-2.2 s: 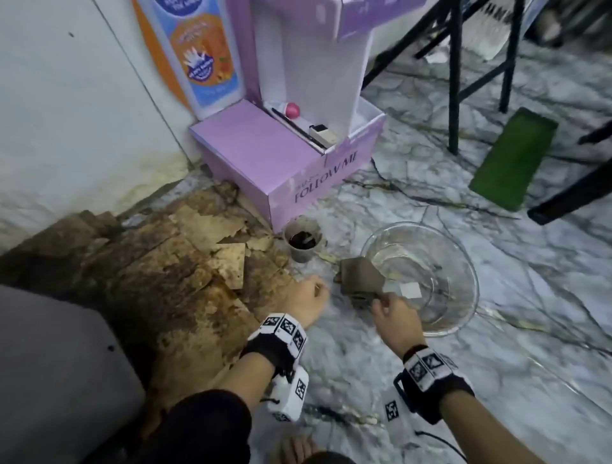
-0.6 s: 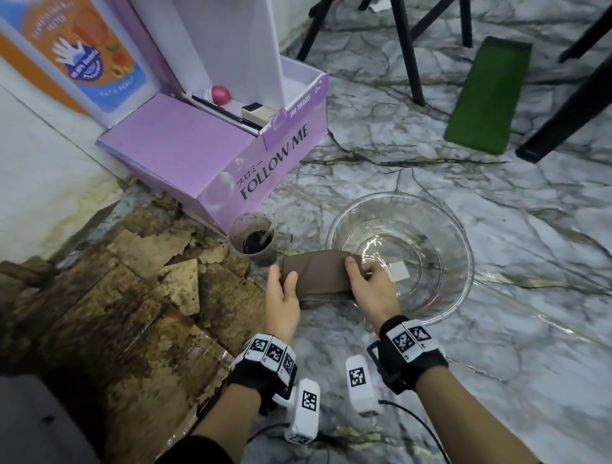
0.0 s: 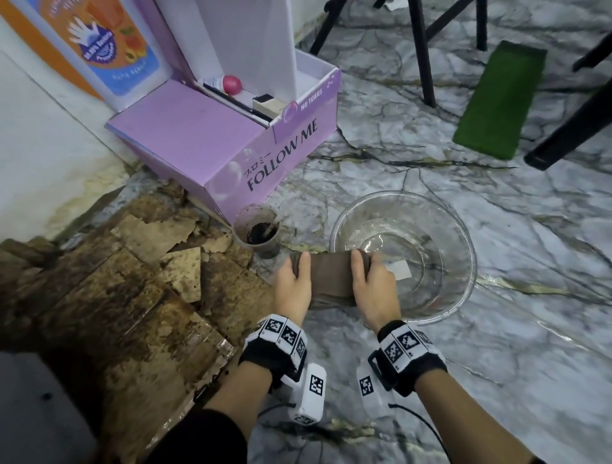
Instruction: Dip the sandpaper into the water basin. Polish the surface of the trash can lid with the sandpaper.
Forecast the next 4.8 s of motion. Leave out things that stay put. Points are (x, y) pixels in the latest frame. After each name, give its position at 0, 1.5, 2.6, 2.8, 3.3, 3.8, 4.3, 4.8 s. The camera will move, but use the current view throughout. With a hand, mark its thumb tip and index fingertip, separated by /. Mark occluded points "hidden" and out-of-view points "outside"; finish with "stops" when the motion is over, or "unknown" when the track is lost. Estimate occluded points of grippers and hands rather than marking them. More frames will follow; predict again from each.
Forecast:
folded dark gray-brown sandpaper: (331, 276) outside hidden hidden outside outside outside outside
right hand: (356, 250)/(359, 268) outside unknown

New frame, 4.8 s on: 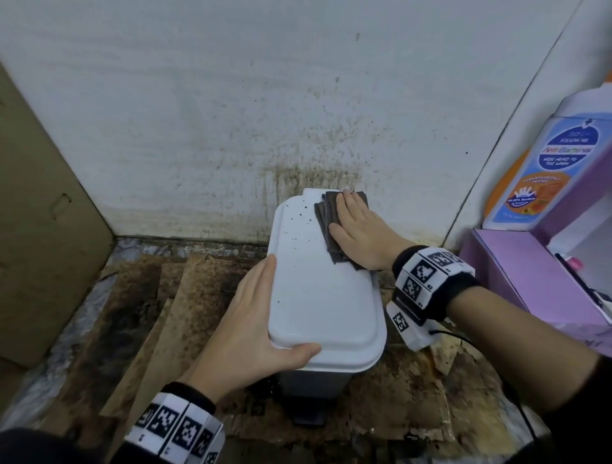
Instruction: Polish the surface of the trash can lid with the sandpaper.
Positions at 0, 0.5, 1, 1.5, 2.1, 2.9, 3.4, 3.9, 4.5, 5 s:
folded dark gray-brown sandpaper: (341, 226) (348, 291) (344, 227) (342, 229) (343, 272) (340, 299) (317, 285) (297, 290) (305, 243) (313, 230)
left hand: (318, 345)/(274, 251) (320, 349)/(274, 252) (318, 346)/(274, 251) (318, 348)/(274, 251) (318, 345)/(274, 253) (318, 348)/(273, 254) (297, 369)/(261, 259) (299, 365)/(269, 255) (298, 348)/(263, 258) (301, 348)/(267, 258)
right hand: (334, 224)/(342, 197) (339, 296)/(350, 249) (332, 227)/(340, 199) (333, 230)/(338, 202) (336, 275)/(338, 236) (335, 309)/(339, 257) (298, 294)/(312, 253) (281, 291)/(289, 248) (293, 244)/(296, 210) (303, 235)/(306, 202)

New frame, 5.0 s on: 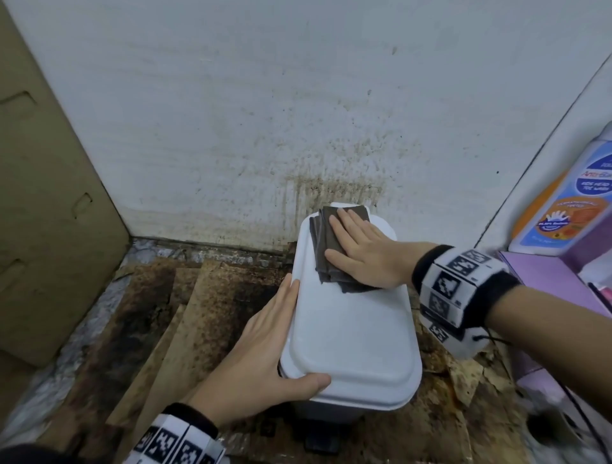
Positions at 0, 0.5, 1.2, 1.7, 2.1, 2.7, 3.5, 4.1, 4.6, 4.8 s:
folded dark gray-brown sandpaper: (339, 247) (342, 276) (360, 248) (365, 333) (367, 253) (374, 346) (364, 238) (373, 327) (370, 321) (371, 296)
right hand: (329, 252)/(333, 217) (334, 285)/(337, 239) (349, 252)/(356, 217) (350, 354)/(358, 287) (353, 258)/(364, 220) (359, 378)/(373, 305) (349, 242)/(361, 205) (360, 342)/(372, 278) (350, 316)/(374, 262) (353, 291)/(374, 244)

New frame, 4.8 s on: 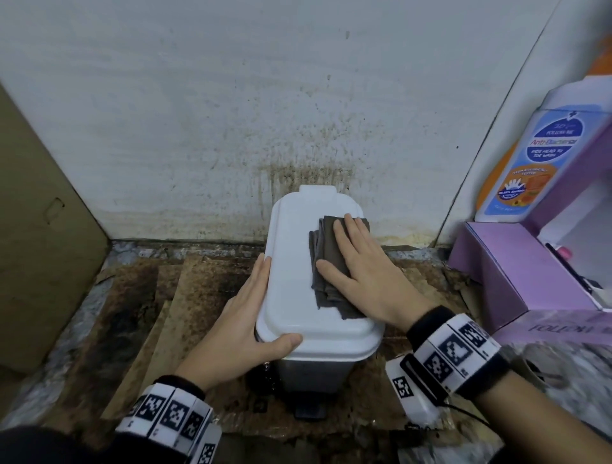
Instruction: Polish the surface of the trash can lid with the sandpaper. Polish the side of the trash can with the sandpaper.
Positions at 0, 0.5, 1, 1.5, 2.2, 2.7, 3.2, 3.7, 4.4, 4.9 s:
folded dark gray-brown sandpaper: (338, 265) (341, 307) (343, 290) (342, 291) (375, 305) (339, 299) (281, 299) (284, 296) (310, 333) (279, 299)
gray pedal trash can with white lid: (318, 289) (318, 289) (318, 289) (318, 289) (318, 295) (294, 291) (263, 291) stops
left hand: (301, 336)/(268, 253) (302, 337)/(269, 253) (301, 338)/(269, 254) (300, 341)/(273, 257) (299, 337)/(275, 254) (322, 288)/(322, 254) (270, 269)/(252, 229) (276, 274)/(255, 233) (269, 278)/(245, 229) (269, 279)/(245, 230)
right hand: (320, 261)/(338, 218) (330, 321)/(350, 263) (336, 277)/(357, 235) (344, 275)/(365, 237) (378, 277)/(371, 250) (344, 283)/(341, 251) (286, 294)/(290, 263) (292, 290)/(294, 264) (316, 326)/(319, 306) (285, 298)/(286, 268)

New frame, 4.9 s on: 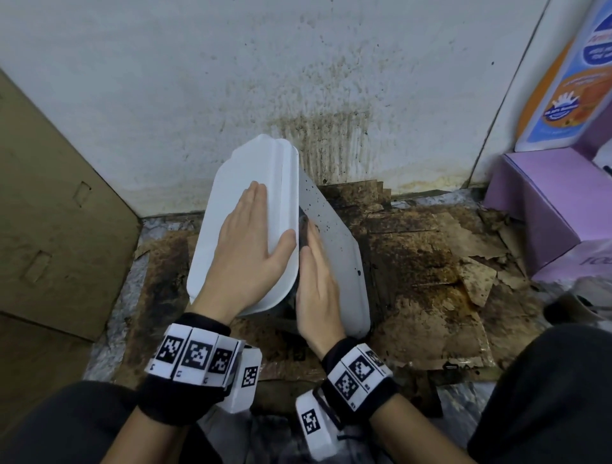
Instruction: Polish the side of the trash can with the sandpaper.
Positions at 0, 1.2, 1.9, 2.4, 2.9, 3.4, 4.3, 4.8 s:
folded dark gray-brown sandpaper: (302, 251) (351, 298) (324, 281) (358, 304) (324, 273) (318, 270) (325, 279) (300, 257)
right hand: (308, 248)/(306, 219) (362, 289)/(362, 272) (337, 281)/(334, 254) (367, 296)/(366, 280) (333, 273)/(334, 248) (322, 270)/(325, 242) (332, 272)/(334, 247) (308, 260)/(311, 230)

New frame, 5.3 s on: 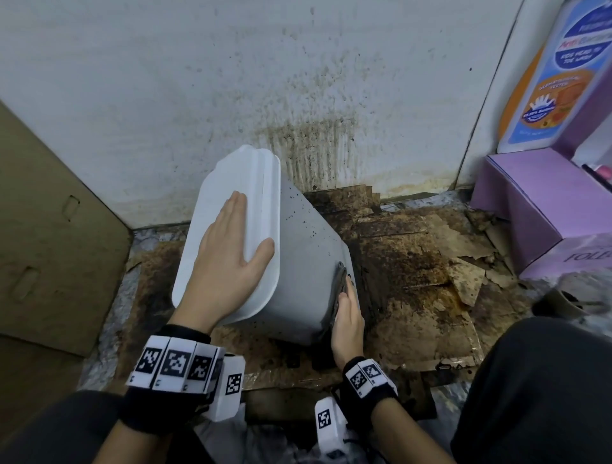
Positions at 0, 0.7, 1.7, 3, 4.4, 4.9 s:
folded dark gray-brown sandpaper: (338, 297) (344, 298) (294, 232) (290, 237) (338, 279) (287, 221)
left hand: (267, 238)/(239, 193) (264, 239)/(237, 192) (265, 239)/(239, 193) (258, 240)/(231, 195) (254, 240)/(227, 194) (261, 239)/(232, 193)
right hand: (344, 293)/(345, 274) (339, 290)/(351, 285) (296, 229)/(301, 204) (287, 227)/(293, 205) (340, 271)/(345, 257) (283, 202)/(288, 186)

